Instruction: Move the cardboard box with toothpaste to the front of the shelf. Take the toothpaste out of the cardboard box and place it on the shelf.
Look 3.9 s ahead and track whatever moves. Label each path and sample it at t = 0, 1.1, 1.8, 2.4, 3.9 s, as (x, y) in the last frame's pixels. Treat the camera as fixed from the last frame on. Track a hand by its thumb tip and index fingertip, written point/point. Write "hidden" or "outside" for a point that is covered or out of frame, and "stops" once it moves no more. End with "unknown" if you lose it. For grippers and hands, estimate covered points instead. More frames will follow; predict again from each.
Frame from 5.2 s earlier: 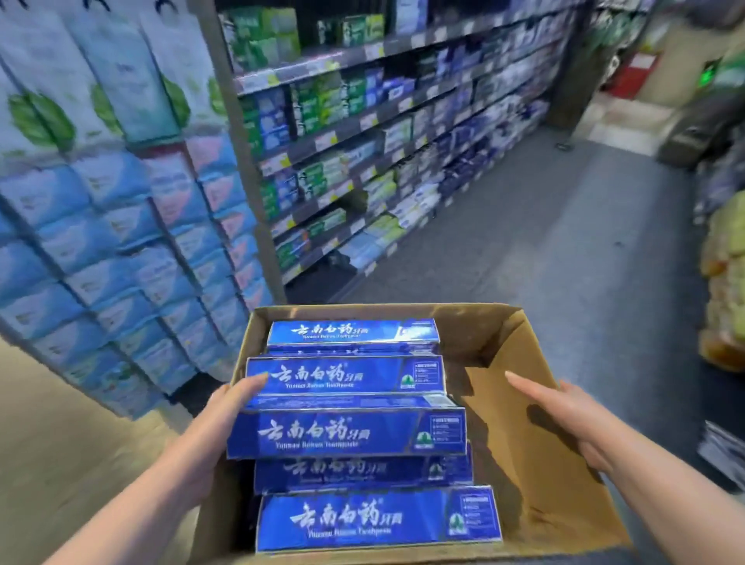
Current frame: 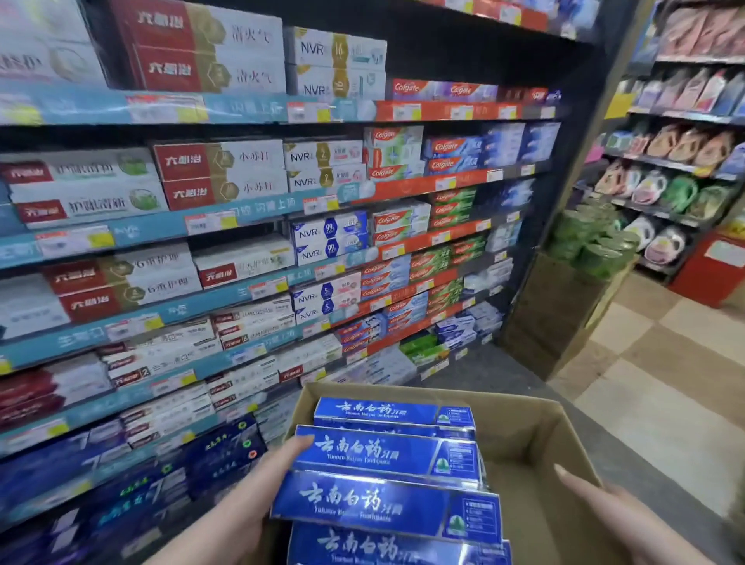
open brown cardboard box: (442, 489) (404, 447) (387, 480) (377, 481) (375, 477)
blue toothpaste box: (388, 504) (384, 466) (375, 500) (371, 500) (381, 468)
blue toothpaste box: (387, 454) (369, 436) (360, 479) (358, 480) (344, 490)
blue toothpaste box: (398, 548) (400, 476) (386, 508) (377, 506) (373, 495)
left hand: (296, 446)/(297, 454) (338, 457)/(343, 473) (333, 498)/(335, 508) (333, 499)/(338, 501) (337, 506)/(330, 500)
right hand: (564, 518)/(559, 540) (428, 400)/(439, 407) (407, 447)/(415, 448) unknown

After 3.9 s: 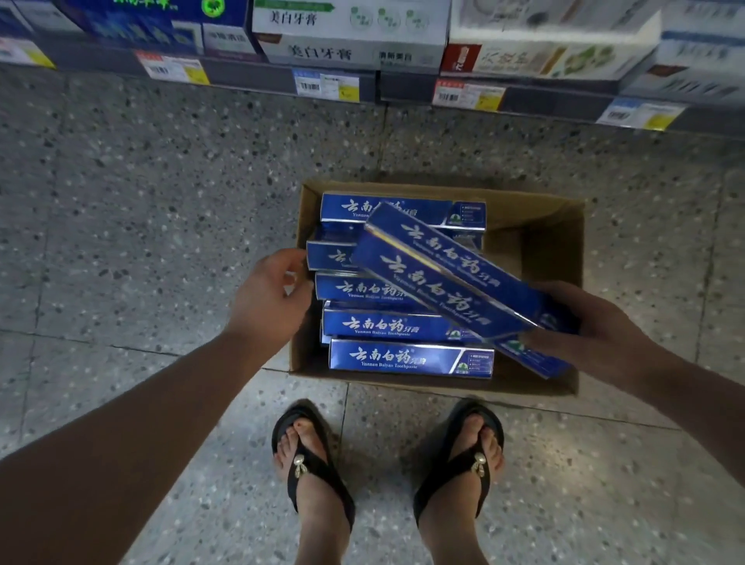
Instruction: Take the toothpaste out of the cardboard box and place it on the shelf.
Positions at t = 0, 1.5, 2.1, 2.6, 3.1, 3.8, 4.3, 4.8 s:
blue toothpaste box: (463, 289) (527, 257) hidden hidden hidden hidden hidden hidden
blue toothpaste box: (349, 255) (405, 257) (213, 98) hidden hidden hidden hidden hidden
left hand: (306, 277)/(309, 250) (343, 273)/(348, 224) (8, 298)/(96, 179) unknown
right hand: (512, 336)/(517, 294) (564, 312)/(577, 271) unknown

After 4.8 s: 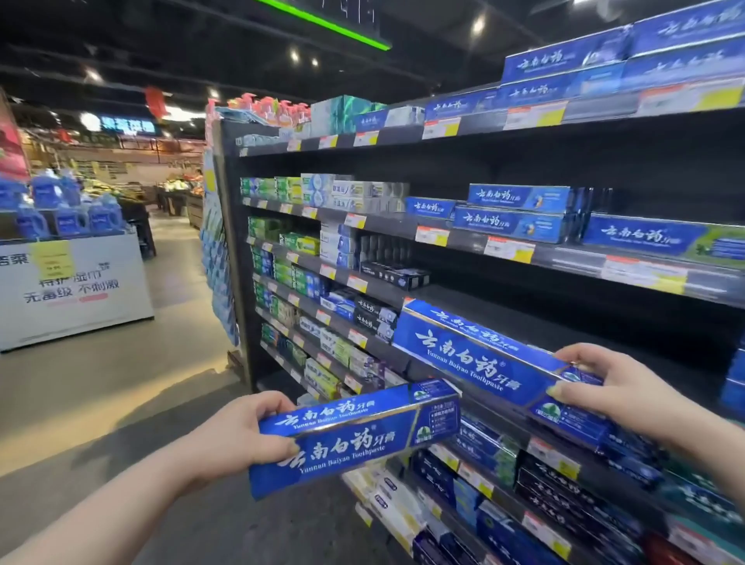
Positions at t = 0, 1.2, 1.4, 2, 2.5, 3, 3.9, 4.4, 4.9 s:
blue toothpaste box: (501, 373) (461, 292) (464, 294) (462, 286) stops
blue toothpaste box: (355, 437) (379, 302) (393, 294) (412, 275) (432, 279) (444, 292) stops
left hand: (295, 450)/(296, 431) (354, 305)/(360, 298) (366, 298)/(374, 293) (390, 279)/(399, 275) (415, 275)/(430, 277) (426, 288)/(437, 277) (421, 289)/(431, 267) stops
right hand: (544, 395)/(544, 366) (480, 304)/(484, 293) (482, 301)/(489, 290) (483, 296)/(500, 281) (506, 310)/(525, 298) (489, 312)/(510, 301) (473, 307)/(492, 293) (476, 308)/(489, 297) (476, 310)/(486, 304)

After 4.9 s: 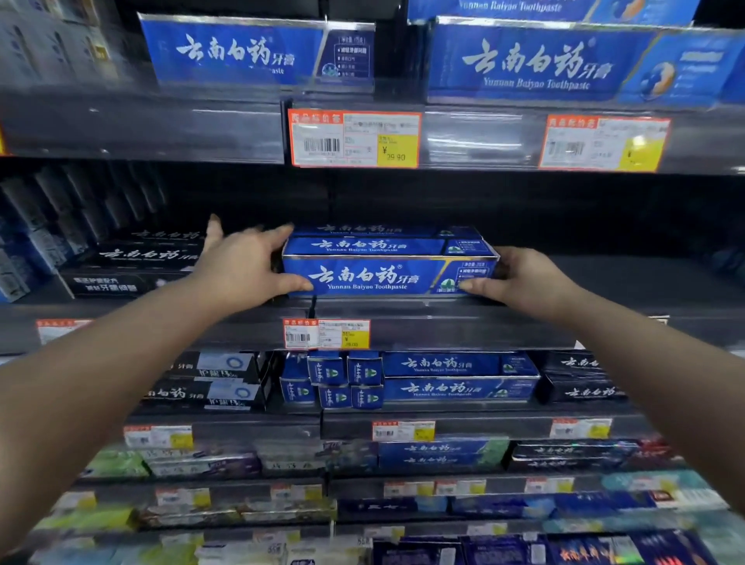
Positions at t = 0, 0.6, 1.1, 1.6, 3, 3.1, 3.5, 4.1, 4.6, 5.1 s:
blue toothpaste box: (390, 266) (388, 222) (388, 216) (387, 213) (378, 216) (378, 216) hidden hidden hidden hidden
left hand: (313, 275)/(292, 215) (310, 224)/(285, 175) (315, 240)/(297, 172) (314, 241)/(292, 165) (428, 394)/(425, 365) (483, 454)/(475, 411) outside unknown
right hand: (457, 286)/(461, 267) (463, 229)/(471, 226) (457, 236)/(468, 211) (453, 234)/(461, 220) (606, 434)/(648, 361) (711, 540)/outside unknown

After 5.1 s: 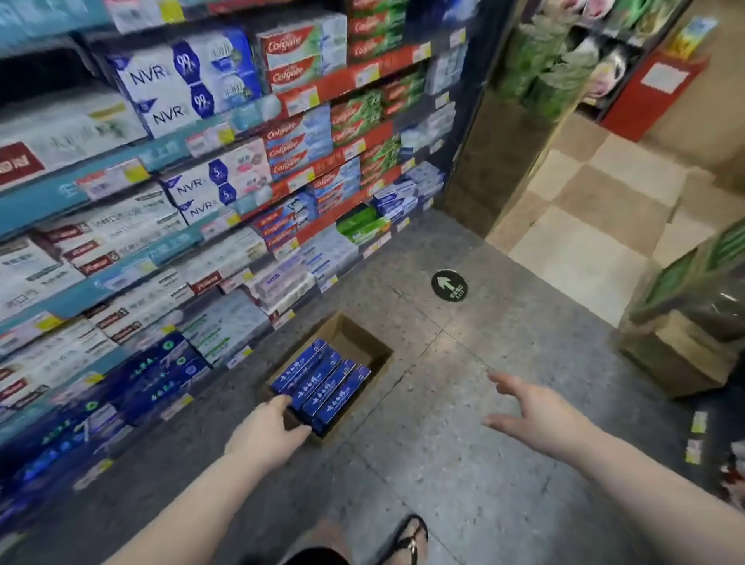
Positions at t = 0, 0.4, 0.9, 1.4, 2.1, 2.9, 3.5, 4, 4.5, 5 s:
blue toothpaste box: (314, 379) (314, 379) (314, 379) (314, 379) (318, 379) (330, 337) (328, 334) (297, 300) (235, 260) outside
blue toothpaste box: (327, 389) (327, 389) (327, 389) (327, 389) (327, 389) (335, 384) (326, 378) (307, 346) (260, 336) outside
left hand: (312, 425)/(291, 395) (301, 384)/(277, 374) (297, 350)/(280, 347) (314, 375)/(302, 373) (318, 395)/(306, 390) (328, 402)/(312, 392) (316, 399)/(304, 389) (301, 372)/(290, 363) (259, 394)/(236, 388) unknown
right hand: (478, 415)/(485, 369) (410, 317)/(404, 290) (351, 301)/(344, 294) (340, 339)/(332, 334) (339, 367)/(321, 358) (353, 341)/(345, 328) (357, 335)/(341, 326) (331, 298)/(314, 287) (282, 239)/(259, 217) outside

